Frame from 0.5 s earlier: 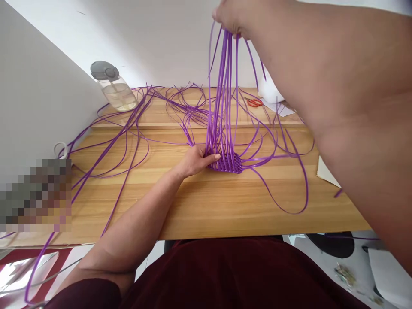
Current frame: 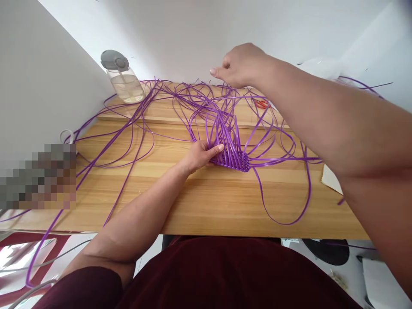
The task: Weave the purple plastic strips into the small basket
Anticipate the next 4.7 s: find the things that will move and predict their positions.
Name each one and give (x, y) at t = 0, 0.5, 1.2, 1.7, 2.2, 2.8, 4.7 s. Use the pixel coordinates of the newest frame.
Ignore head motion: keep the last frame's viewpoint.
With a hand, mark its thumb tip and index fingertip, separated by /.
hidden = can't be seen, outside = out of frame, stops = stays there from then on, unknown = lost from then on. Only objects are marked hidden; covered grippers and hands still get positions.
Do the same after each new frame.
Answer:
partly woven purple plastic basket: (230, 160) (231, 154) (234, 160) (234, 161) (232, 154) (235, 149) (238, 154)
left hand: (226, 146)/(221, 154) (224, 144)/(211, 143) (224, 169)/(224, 166) (224, 171)/(224, 169) (227, 159)/(221, 159) (225, 156)/(224, 149) (229, 164)/(235, 160)
right hand: (209, 69)/(231, 82) (251, 179)/(252, 181) (239, 140)/(238, 137) unknown

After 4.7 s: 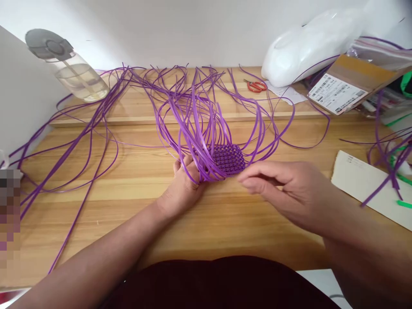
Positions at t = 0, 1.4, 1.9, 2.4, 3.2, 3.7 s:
partly woven purple plastic basket: (222, 160) (212, 160) (213, 161) (215, 160) (219, 160) (219, 161)
right hand: (246, 177)/(240, 180) (223, 154)/(221, 157) (225, 151)/(220, 152) (250, 151)/(239, 145) (223, 183)/(213, 171) (225, 180)/(222, 160)

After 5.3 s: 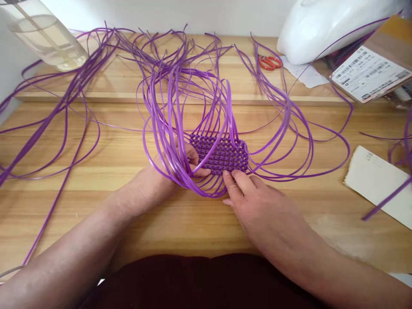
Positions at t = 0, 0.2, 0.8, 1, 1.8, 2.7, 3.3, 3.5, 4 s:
partly woven purple plastic basket: (220, 154) (219, 157) (219, 158) (219, 156) (221, 149) (218, 146) (215, 145) (218, 144) (222, 136)
right hand: (236, 196)/(225, 173) (232, 198)/(223, 174) (225, 204)/(221, 178) (227, 207)/(223, 185) (229, 208)/(227, 179) (226, 209)/(225, 178) (219, 175)/(221, 185) (241, 147)/(234, 158) (249, 148)/(245, 147)

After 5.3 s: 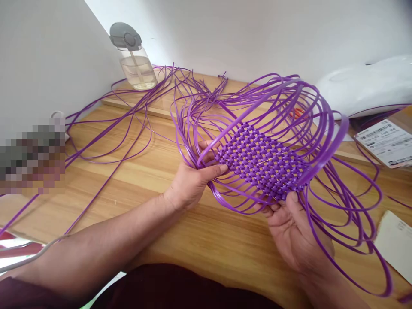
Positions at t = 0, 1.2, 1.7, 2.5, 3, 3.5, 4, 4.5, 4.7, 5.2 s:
partly woven purple plastic basket: (263, 161) (260, 162) (258, 163) (259, 163) (262, 164) (260, 163) (269, 176) (267, 177) (266, 177) (263, 177)
left hand: (231, 168)/(217, 145) (226, 162)/(220, 138) (226, 164)/(221, 143) (226, 162)/(219, 144) (231, 168)/(224, 145) (234, 172)/(226, 148) (246, 187)/(241, 162) (247, 188)/(240, 165) (242, 187)/(239, 165) (241, 183)/(236, 164)
right hand: (287, 188)/(284, 174) (285, 187)/(280, 179) (286, 186)/(278, 182) (309, 185)/(284, 181) (315, 183)/(287, 180) (318, 182)/(285, 181) (305, 178)/(296, 173) (302, 177)/(287, 173) stops

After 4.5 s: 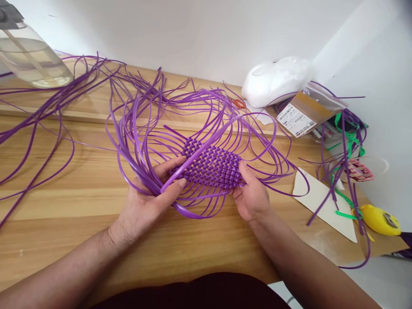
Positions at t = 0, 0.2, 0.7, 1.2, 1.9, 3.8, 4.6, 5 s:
partly woven purple plastic basket: (211, 166) (211, 166) (209, 167) (203, 173) (175, 225) (193, 218) (192, 231) (196, 232)
left hand: (190, 182)/(184, 159) (187, 181)/(183, 160) (186, 177)/(183, 160) (179, 176)/(179, 164) (171, 165)/(168, 208) (194, 196)/(179, 172) (189, 198)/(183, 169) (198, 200)/(184, 167)
right hand: (239, 158)/(230, 157) (239, 158)/(230, 157) (238, 158)/(231, 156) (227, 161)/(218, 162) (349, 72)/(325, 81) (245, 78)/(256, 100) unknown

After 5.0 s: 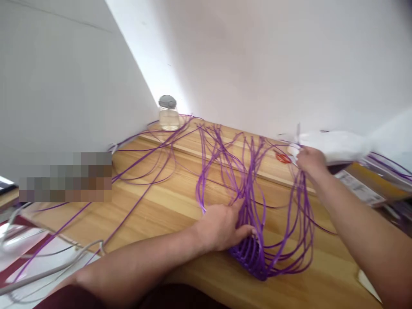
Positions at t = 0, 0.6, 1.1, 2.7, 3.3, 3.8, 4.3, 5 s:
partly woven purple plastic basket: (248, 256) (243, 239) (240, 227) (258, 231) (259, 234) (254, 234) (254, 229) (246, 215)
left hand: (254, 228)/(241, 200) (238, 198)/(237, 189) (233, 191)/(236, 188) (253, 232)/(253, 208) (247, 212)/(250, 199) (249, 221)/(251, 192) (247, 217)/(245, 189) (221, 173)/(227, 178)

